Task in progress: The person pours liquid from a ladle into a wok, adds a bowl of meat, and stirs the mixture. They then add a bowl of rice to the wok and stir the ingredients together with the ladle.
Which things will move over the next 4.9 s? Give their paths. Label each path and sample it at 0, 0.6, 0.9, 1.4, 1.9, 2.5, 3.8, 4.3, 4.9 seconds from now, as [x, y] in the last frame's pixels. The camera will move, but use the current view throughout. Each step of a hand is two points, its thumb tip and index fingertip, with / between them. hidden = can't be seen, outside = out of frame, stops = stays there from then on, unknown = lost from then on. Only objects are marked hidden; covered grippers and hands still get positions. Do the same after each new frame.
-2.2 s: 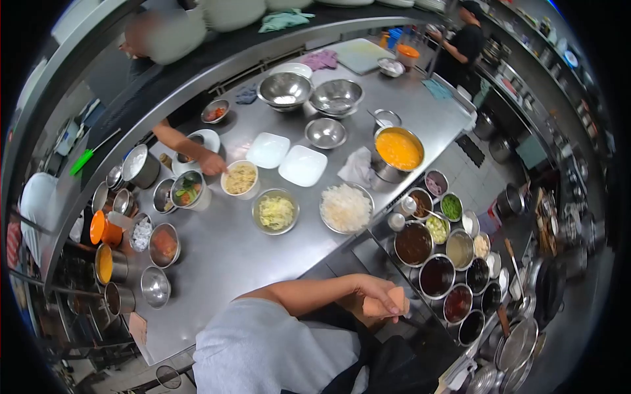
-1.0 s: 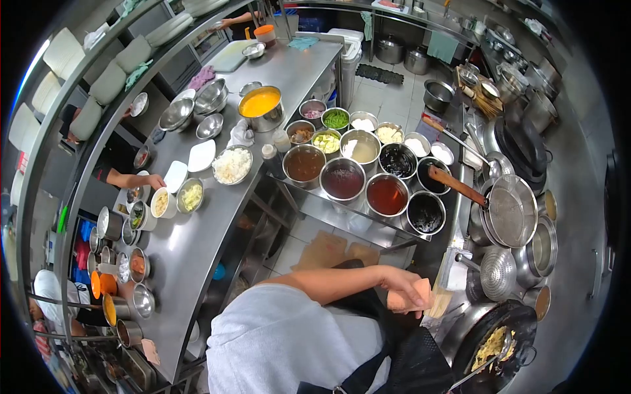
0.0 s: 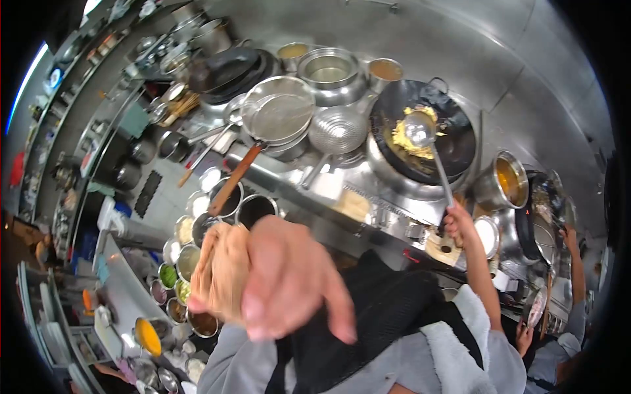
orange cloth: [221, 273] [358, 230] [318, 151] [387, 184] [417, 179] [414, 185] [410, 171] [406, 193] [410, 180]
long metal ladle with wooden grip: [439, 167] [440, 154] [450, 156] [459, 148] [461, 174] [459, 176] [439, 162] [457, 163] [455, 181]
left hand: [194, 306]/[243, 313] [336, 286]/[424, 330] [275, 155]/[341, 149] [394, 176]/[394, 175] [420, 166]/[420, 169] [416, 171]/[416, 174] [415, 158]/[416, 161] [413, 180]/[411, 182] [413, 163]/[412, 167]
right hand: [450, 206]/[448, 195] [455, 200]/[456, 185] [456, 196]/[458, 183] [453, 181]/[461, 171] [460, 234]/[469, 215] [467, 228]/[472, 206] [444, 210]/[453, 191] [470, 219]/[475, 194] [467, 234]/[471, 211]

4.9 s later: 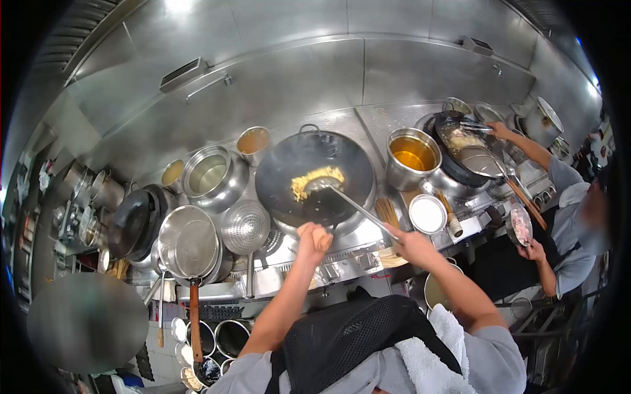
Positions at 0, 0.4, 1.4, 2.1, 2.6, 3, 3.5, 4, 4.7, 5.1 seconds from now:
orange cloth: [320, 238] [322, 235] [313, 236] [297, 323] outside outside outside outside outside [252, 342]
long metal ladle with wooden grip: [359, 208] [350, 205] [348, 190] [353, 204] [353, 204] [353, 204] [353, 204] [353, 204] [353, 204] [348, 197]
steel rice bowl: hidden hidden hidden outside outside outside outside outside outside [207, 305]
left hand: [314, 223]/[315, 227] [316, 220]/[318, 223] [311, 220]/[317, 224] [269, 316]/[297, 306] outside outside outside outside outside [225, 329]/[234, 326]
right hand: [398, 246]/[388, 225] [385, 240]/[375, 219] [374, 228]/[369, 209] [384, 282]/[380, 272] [368, 272]/[364, 268] [327, 344]/[326, 344] [330, 379]/[325, 376] [325, 355]/[318, 347] [331, 289]/[337, 309] [370, 224]/[368, 202]

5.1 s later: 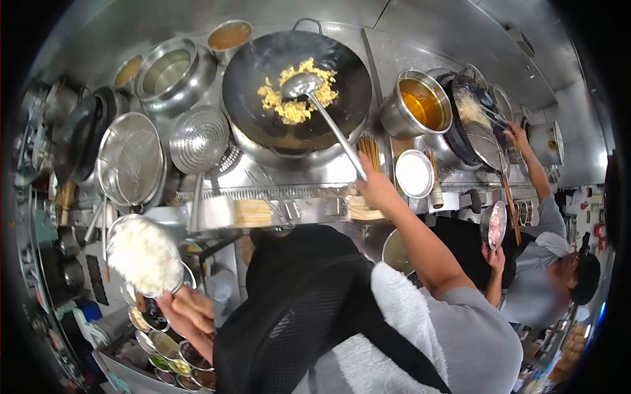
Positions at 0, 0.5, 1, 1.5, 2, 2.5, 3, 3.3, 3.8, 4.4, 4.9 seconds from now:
orange cloth: [195, 308] [187, 223] [234, 109] [250, 82] [244, 98] [225, 120] [228, 297] [231, 373] outside outside outside
long metal ladle with wooden grip: [335, 131] [340, 126] [384, 123] [386, 130] [333, 110] [357, 115] [348, 107] [344, 126] hidden hidden hidden
steel rice bowl: [144, 255] [173, 152] [281, 75] [288, 46] [285, 44] [229, 55] [191, 240] [176, 347] outside outside outside
left hand: [164, 294]/[174, 287] [171, 190]/[175, 187] [248, 86]/[248, 87] [261, 55]/[256, 55] [254, 66]/[249, 70] [217, 86]/[209, 91] [201, 276]/[205, 279] [203, 370]/[207, 368] outside outside outside
right hand: [357, 177]/[361, 148] [346, 178]/[345, 168] [403, 193]/[401, 175] [409, 206]/[410, 186] [373, 178]/[377, 144] [394, 191]/[394, 157] [382, 146]/[373, 125] [358, 144]/[351, 128] [267, 347]/[259, 343] [263, 373]/[256, 370] [277, 367]/[272, 363]

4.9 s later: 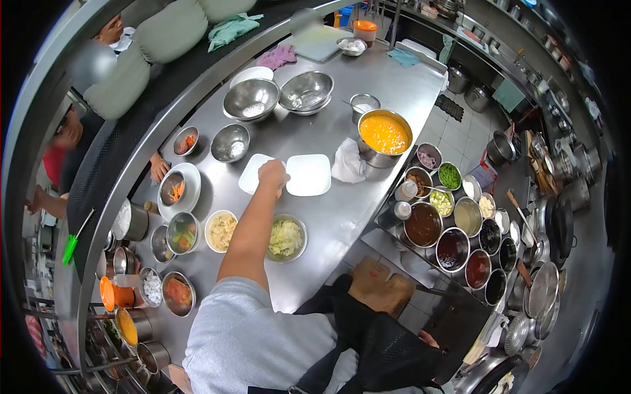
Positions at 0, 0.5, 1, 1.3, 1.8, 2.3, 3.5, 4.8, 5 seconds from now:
orange cloth: [281, 178] [309, 189] [348, 238] [369, 265] [399, 303] hidden [497, 390] [483, 386] [492, 391]
black wok: [501, 379] [501, 379] [501, 379] [501, 379] [501, 379] [501, 379] [491, 393] stops
white square plate: [258, 174] [285, 182] [293, 185] [293, 185] hidden hidden hidden hidden hidden
white square plate: [309, 174] [331, 208] [333, 207] [333, 207] [333, 207] hidden hidden hidden hidden
left hand: [287, 176]/[279, 178] [317, 191]/[313, 181] [361, 301]/[360, 297] [374, 305]/[370, 295] [419, 308]/[413, 307] [397, 335]/[401, 332] [503, 393]/[500, 392] [490, 387]/[487, 387] [498, 392]/[497, 392]
right hand: [420, 336]/[421, 331] [437, 316]/[437, 309] [525, 393]/[501, 388] unknown

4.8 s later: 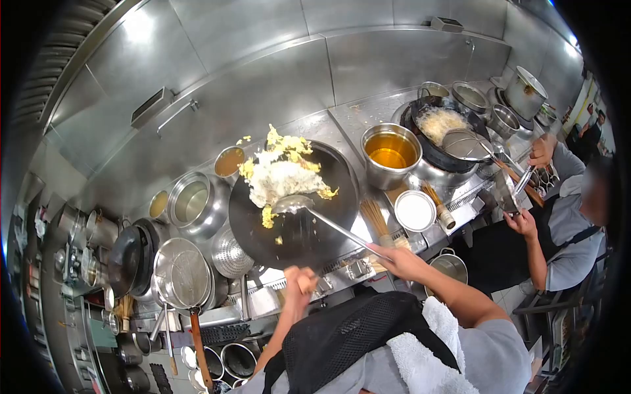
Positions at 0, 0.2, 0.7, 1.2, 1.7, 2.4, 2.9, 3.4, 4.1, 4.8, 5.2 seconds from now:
orange cloth: [306, 281] [298, 252] [296, 247] [295, 246] [295, 247] [304, 282] [295, 259] [296, 247] [295, 247] [305, 283] [297, 278]
long metal ladle with wooden grip: [335, 227] [328, 229] [319, 184] [276, 161] [276, 144] [275, 159] [269, 185] [277, 125] [292, 135] [279, 161] [281, 166]
black wok: [294, 204] [291, 193] [290, 188] [290, 190] [289, 187] [295, 208] [289, 200] [290, 189] [290, 188] [294, 208] [290, 206]
left hand: [298, 267]/[301, 268] [290, 238]/[292, 238] [291, 227]/[290, 230] [292, 232]/[290, 233] [292, 232]/[290, 232] [298, 268]/[301, 269] [289, 246]/[292, 247] [289, 233]/[291, 233] [292, 233]/[292, 232] [298, 268]/[299, 270] [291, 261]/[292, 261]
right hand: [381, 260]/[369, 240] [373, 267]/[367, 244] [342, 183]/[348, 178] [242, 107]/[260, 121] [236, 87]/[257, 99] [234, 107]/[253, 117] [206, 113]/[232, 122] [230, 26]/[264, 41] [260, 71]/[279, 83] [261, 85]/[263, 113] [220, 42]/[229, 79]

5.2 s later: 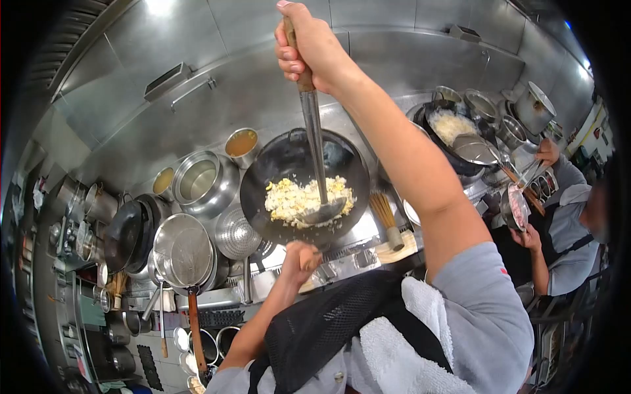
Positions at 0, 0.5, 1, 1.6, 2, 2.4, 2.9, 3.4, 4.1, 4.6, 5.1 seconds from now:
orange cloth: [309, 258] [307, 239] [308, 228] [307, 230] [306, 232] [295, 249] [294, 250] [291, 251] [304, 232] stops
long metal ladle with wooden grip: [314, 138] [320, 117] [290, 124] [322, 165] [342, 212] [342, 212] [342, 212] [342, 212] [347, 192] [289, 146] [296, 137]
black wok: [305, 188] [301, 179] [303, 167] [302, 168] [309, 171] [305, 175] [303, 175] [301, 175] [310, 171] [293, 173] [299, 170]
left hand: [304, 240]/[306, 241] [303, 223]/[302, 224] [304, 215]/[302, 215] [306, 216]/[305, 216] [306, 216]/[302, 215] [291, 230]/[292, 233] [294, 233]/[293, 236] [292, 233]/[293, 236] [304, 217]/[302, 217] stops
right hand: [285, 8]/[288, 43] outside/[314, 29] [284, 57]/[282, 84] [356, 149]/[345, 163] [407, 271]/[403, 273] [390, 267]/[393, 265] [387, 265]/[386, 268] [388, 266]/[384, 269] [378, 228]/[375, 207] [258, 80]/[279, 99] [267, 90]/[279, 101]

